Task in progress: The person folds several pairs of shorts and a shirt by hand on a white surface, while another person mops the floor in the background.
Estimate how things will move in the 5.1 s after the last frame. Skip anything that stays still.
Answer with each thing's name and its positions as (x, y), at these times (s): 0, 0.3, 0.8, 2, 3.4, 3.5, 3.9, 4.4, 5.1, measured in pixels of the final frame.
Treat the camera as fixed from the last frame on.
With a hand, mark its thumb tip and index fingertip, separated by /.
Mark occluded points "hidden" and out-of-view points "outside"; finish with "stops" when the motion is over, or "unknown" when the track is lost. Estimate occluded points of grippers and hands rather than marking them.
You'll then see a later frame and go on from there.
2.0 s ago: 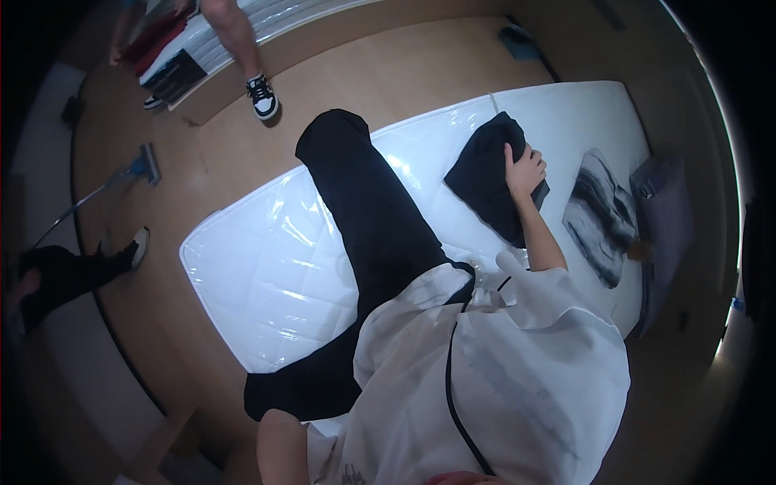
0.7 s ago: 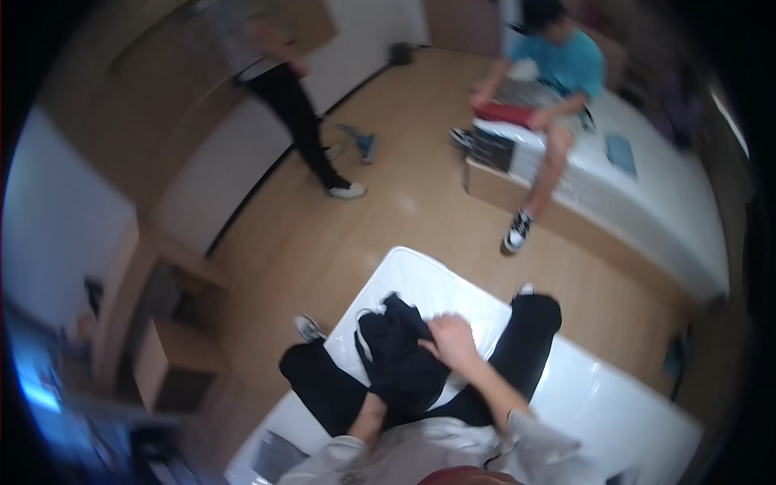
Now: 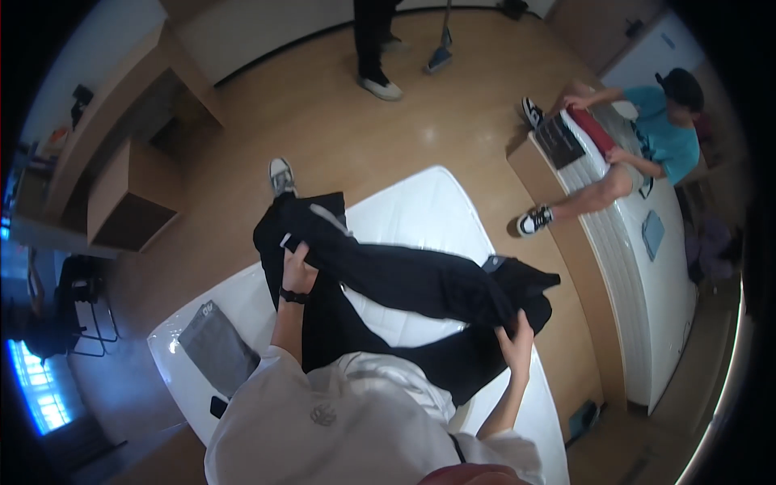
black drawstring pants: (418, 276) (428, 280) (426, 321) (480, 268) (459, 234) (445, 288) (464, 247) (457, 220) (447, 275)
left hand: (306, 241)/(309, 224) (370, 319)/(374, 303) (355, 335)/(352, 323) (341, 228)/(326, 227) (209, 100)/(180, 98) (148, 177)/(129, 160) (509, 134)/(512, 115) (421, 150)/(454, 117) (376, 305)/(360, 285)
right hand: (489, 331)/(509, 308) (464, 310)/(472, 294) (446, 356)/(437, 340) (554, 275)/(572, 281) (638, 232)/(649, 245) (639, 267)/(646, 277) (533, 183)/(525, 152) (479, 169)/(507, 147) (449, 289)/(465, 263)

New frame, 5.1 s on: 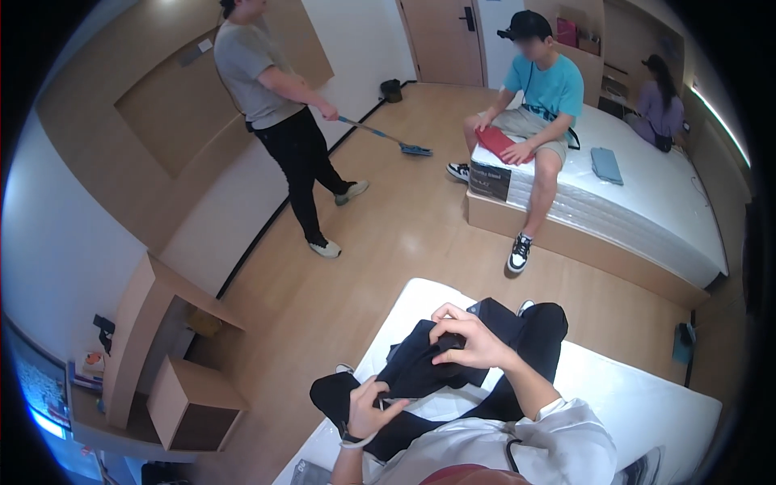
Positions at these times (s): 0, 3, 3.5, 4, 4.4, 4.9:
black drawstring pants: (434, 354) (483, 301) (444, 359) (422, 383) (473, 371) (482, 359)
left hand: (405, 398)/(387, 390) (389, 341)/(389, 331) (293, 368)/(299, 346) (267, 385)/(273, 360) (450, 371)/(442, 350) (457, 377)/(450, 352)
right hand: (434, 362)/(434, 342) (611, 154)/(611, 156) (608, 296)/(603, 304) (554, 320)/(553, 322) (551, 315)/(548, 319) (564, 304)/(563, 306)

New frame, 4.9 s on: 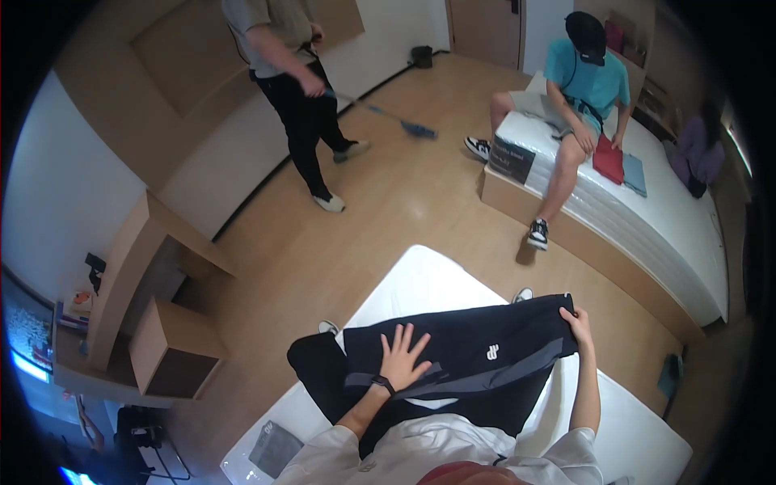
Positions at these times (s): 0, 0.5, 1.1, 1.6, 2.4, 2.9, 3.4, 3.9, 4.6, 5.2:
black drawstring pants: (461, 349) (469, 338) (471, 343) (476, 346) (426, 349) (413, 349) (418, 348) (407, 357) (412, 349) (380, 366)
left hand: (430, 364)/(428, 335) (448, 355)/(448, 326) (452, 353)/(451, 323) unknown
right hand: (561, 309)/(559, 311) (570, 290)/(573, 286) (573, 301)/(578, 298) (562, 299)/(570, 287) (389, 337)/(393, 307) (422, 348)/(424, 326) (449, 345)/(461, 320) (441, 356)/(452, 337) (453, 342)/(458, 334) (452, 348)/(452, 343)

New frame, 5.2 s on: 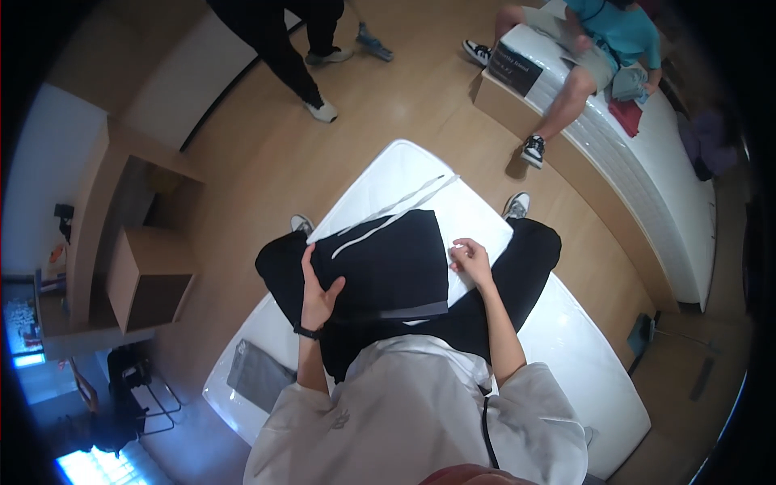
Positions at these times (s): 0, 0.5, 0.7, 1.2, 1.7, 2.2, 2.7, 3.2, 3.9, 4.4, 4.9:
black drawstring pants: (382, 267) (378, 269) (392, 266) (389, 264) (393, 264) (429, 267) (608, 366) (541, 391) (547, 383) (554, 373) (554, 373)
gray shorts: (261, 375) (261, 375) (261, 375) (261, 375) (261, 375) (261, 375) hidden hidden (269, 382) (353, 253) (400, 254)
left hand: (341, 280)/(313, 245) (349, 279)/(334, 236) (374, 289)/(372, 243) (426, 306)/(420, 260) (374, 272)/(363, 247) (373, 265)/(369, 254) (374, 264)/(373, 263) (370, 280)/(368, 274) (288, 384)/(264, 380) (343, 284)/(336, 265) (323, 256)/(315, 245)
right hand: (453, 251)/(453, 247) (456, 246)/(454, 247) (454, 247)/(452, 247) (444, 248)/(441, 247) (406, 268)/(422, 258) (437, 271)/(437, 256) (626, 379)/(621, 362) (546, 404)/(556, 401) (423, 301)/(417, 294) (440, 266)/(432, 264) (449, 263)/(437, 263)

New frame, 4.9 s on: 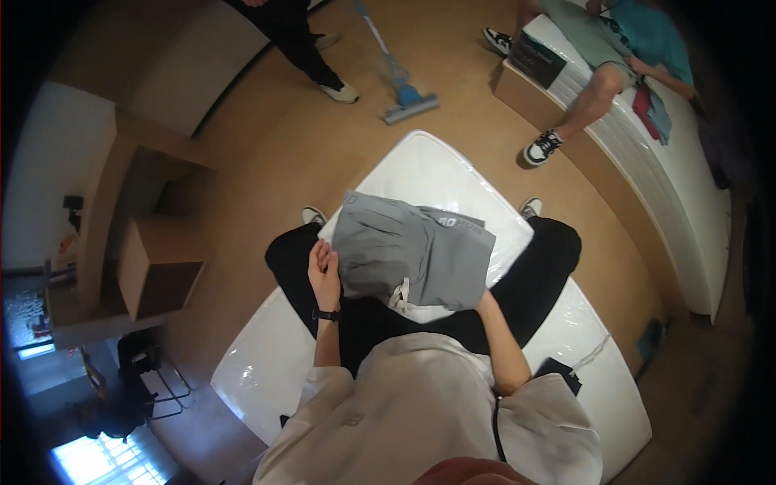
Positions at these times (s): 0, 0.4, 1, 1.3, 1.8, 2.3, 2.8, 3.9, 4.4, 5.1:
gray shorts: (412, 252) (407, 247) (439, 258) (436, 267) (438, 275) (420, 267) (372, 110) (432, 271) (444, 262) outside
left hand: (331, 251)/(324, 239) (402, 278)/(391, 245) (430, 308)/(427, 281) (421, 307)/(415, 274) (422, 356)/(428, 355) (345, 225)/(339, 217) (186, 84)/(173, 72) (431, 141)/(469, 137) (399, 256)/(415, 224) unknown
right hand: (462, 259)/(450, 257) (473, 254)/(458, 253) (424, 286)/(421, 266) (424, 301)/(419, 283) (421, 298)/(417, 274) (504, 242)/(493, 214) (616, 78)/(629, 60) (453, 182)/(474, 161) (464, 244)/(473, 230) unknown

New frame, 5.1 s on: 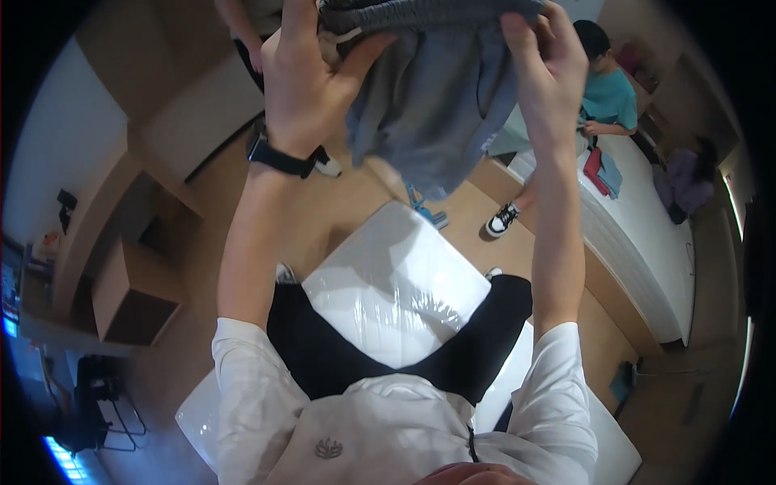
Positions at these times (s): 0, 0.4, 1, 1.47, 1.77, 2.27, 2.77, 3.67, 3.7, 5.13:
gray shorts: (430, 91) (400, 278) (392, 286) (395, 284) (394, 286) (389, 291) (389, 290) (388, 283) (388, 283) (244, 420)
left hand: (393, 37)/outside (374, 357)/(378, 349) (386, 307)/(366, 302) (372, 355)/(363, 322) (367, 354)/(363, 332) (346, 294)/(341, 284) (397, 296)/(393, 272) (390, 289)/(386, 268) (388, 290)/(385, 269) (230, 437)/(219, 431)
right hand: (505, 20)/(509, 5) (433, 346)/(434, 332) (419, 297)/(431, 294) (434, 351)/(440, 321) (440, 350)/(440, 332) (436, 295)/(445, 276) (400, 295)/(403, 274) (400, 286)/(400, 264) (400, 285)/(401, 264) (444, 301)/(450, 293)

